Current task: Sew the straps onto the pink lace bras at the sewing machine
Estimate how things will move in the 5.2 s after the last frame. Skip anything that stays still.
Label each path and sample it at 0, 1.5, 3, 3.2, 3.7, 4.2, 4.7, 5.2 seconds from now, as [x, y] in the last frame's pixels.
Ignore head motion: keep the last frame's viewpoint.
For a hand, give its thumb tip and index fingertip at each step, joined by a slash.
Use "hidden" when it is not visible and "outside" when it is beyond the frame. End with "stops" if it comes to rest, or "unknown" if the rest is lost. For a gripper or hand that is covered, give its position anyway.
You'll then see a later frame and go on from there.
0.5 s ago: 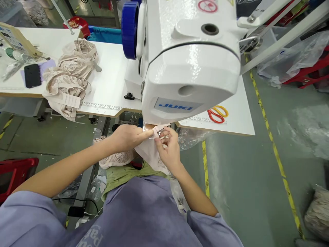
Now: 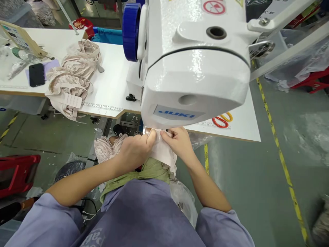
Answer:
pink lace bra piece: [162, 148] [160, 147] [138, 182] [139, 183] [141, 180] [146, 182] [141, 183] [142, 184]
red and yellow scissors: [220, 119] [220, 119] [220, 119] [220, 119] [220, 119] [216, 115] [164, 176] [154, 169]
left hand: [146, 141]/[153, 132] [144, 140]/[148, 131] [137, 154]/[138, 158] [138, 155]/[141, 160] [141, 152]/[140, 160] [146, 151]/[145, 158] [143, 150]/[144, 156] [142, 154]/[145, 158]
right hand: [162, 132]/[158, 131] [158, 130]/[164, 134] [141, 162]/[141, 159] [142, 157]/[140, 150] [144, 158]/[140, 157] [222, 120]/[222, 115] [166, 178]/[167, 168] [157, 170]/[156, 160]

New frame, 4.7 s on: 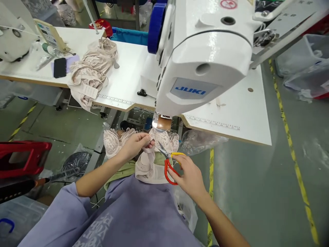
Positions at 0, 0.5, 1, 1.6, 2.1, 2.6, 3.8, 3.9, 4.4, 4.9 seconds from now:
pink lace bra piece: [148, 165] [148, 166] [145, 166] [146, 165] [148, 164] [142, 169] [172, 140] stops
red and yellow scissors: [170, 162] [162, 153] [166, 161] [160, 156] [184, 149] [216, 117] stops
left hand: [152, 136]/[152, 142] [151, 140]/[153, 145] [150, 136]/[148, 144] [150, 137]/[148, 145] [144, 135]/[146, 133] [140, 135]/[139, 138] [161, 127]/[162, 122] [161, 127]/[162, 122] [160, 127]/[161, 122] [158, 127]/[159, 123]
right hand: [171, 167]/[172, 157] [163, 158]/[162, 148] [167, 167]/[168, 156] [161, 160]/[161, 151] [184, 153]/[185, 146] [191, 132]/[190, 129] [171, 112]/[171, 114] stops

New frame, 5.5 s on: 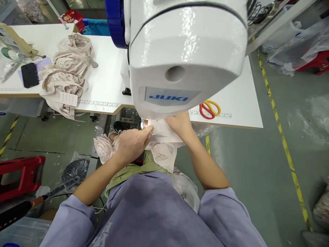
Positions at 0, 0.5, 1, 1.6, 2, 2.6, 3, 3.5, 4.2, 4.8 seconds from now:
pink lace bra piece: [163, 143] [165, 142] [155, 154] [153, 160] [151, 157] [153, 162] stops
left hand: [149, 132]/[151, 128] [150, 134]/[151, 129] [140, 144]/[144, 143] [147, 157]/[144, 156] [144, 157]/[145, 154] [143, 174]/[142, 177] [143, 178]/[141, 182] [143, 178]/[140, 182] [142, 179]/[141, 181] [142, 181]/[140, 185]
right hand: [161, 109]/[162, 112] [164, 109]/[163, 111] [163, 136]/[161, 135] [152, 174]/[146, 177] [152, 171]/[148, 171] [154, 185]/[150, 184] [154, 187]/[149, 188] [153, 188]/[149, 189] [154, 189]/[150, 187] [154, 190]/[151, 188]

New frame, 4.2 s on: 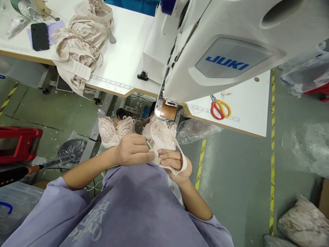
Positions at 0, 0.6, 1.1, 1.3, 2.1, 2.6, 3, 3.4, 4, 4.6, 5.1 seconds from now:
pink lace bra piece: [161, 143] [161, 143] [143, 150] [123, 142] [125, 134] [118, 127] stops
pink lace bra piece: hidden hidden [164, 129] [164, 129] [163, 130] [172, 142] [171, 154] [165, 152] [152, 159] [158, 154] [171, 142]
pink bra strap: hidden hidden hidden hidden hidden hidden [225, 78] [297, 50] [165, 141] [177, 130] [173, 129]
left hand: [152, 156]/[150, 158] [153, 157]/[149, 161] [131, 143]/[124, 148] [105, 120]/[106, 126] [137, 106]/[134, 110] [173, 133]/[158, 138] [170, 135]/[156, 140] [162, 130]/[152, 138] [164, 145]/[149, 148] [164, 139]/[152, 145] [167, 140]/[162, 141]
right hand: [162, 166]/[160, 163] [161, 167]/[162, 163] [155, 155]/[159, 134] [159, 156]/[155, 152] [168, 116]/[167, 119] [215, 99]/[213, 97] [224, 85]/[222, 79] [311, 45]/[294, 41] [167, 143]/[164, 141] [185, 128]/[181, 131] [173, 131]/[166, 133]

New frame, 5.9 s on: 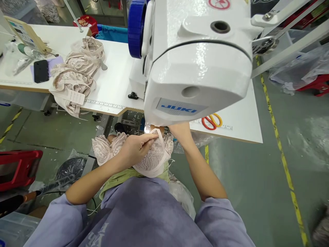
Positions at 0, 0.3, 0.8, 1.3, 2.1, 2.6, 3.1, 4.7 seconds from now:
pink lace bra piece: [153, 155] [153, 153] [154, 151] [155, 150] [157, 147] [158, 145] [159, 143] [162, 141]
left hand: [152, 141]/[158, 136] [153, 139]/[158, 135] [156, 133]/[160, 130] [156, 133]/[160, 130] [151, 134]/[156, 131] [152, 136]/[157, 134] [149, 138]/[149, 129] [154, 141]/[152, 125]
right hand: [161, 116]/[161, 111] [162, 116]/[160, 110] [161, 116]/[159, 114] [161, 115]/[162, 119] [162, 113]/[164, 117] [161, 112]/[165, 118] [162, 113]/[164, 117] [168, 113]/[165, 112]

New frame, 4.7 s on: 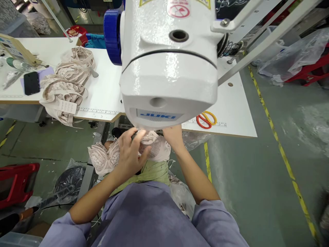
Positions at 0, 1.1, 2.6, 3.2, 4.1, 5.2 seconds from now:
pink lace bra piece: [155, 146] [151, 145] [148, 171] [147, 168] [153, 163] [150, 159]
pink bra strap: hidden hidden [138, 162] [87, 148] hidden [138, 166]
left hand: [148, 146]/[144, 131] [147, 143]/[136, 129] [133, 148]/[137, 158] [53, 121]/[61, 133] [149, 170]/[147, 169] [145, 164]/[147, 164]
right hand: [159, 117]/[157, 116] [155, 133]/[158, 131] [156, 169]/[153, 166] [179, 164]/[183, 160] [159, 154]/[160, 157] [163, 164]/[163, 165]

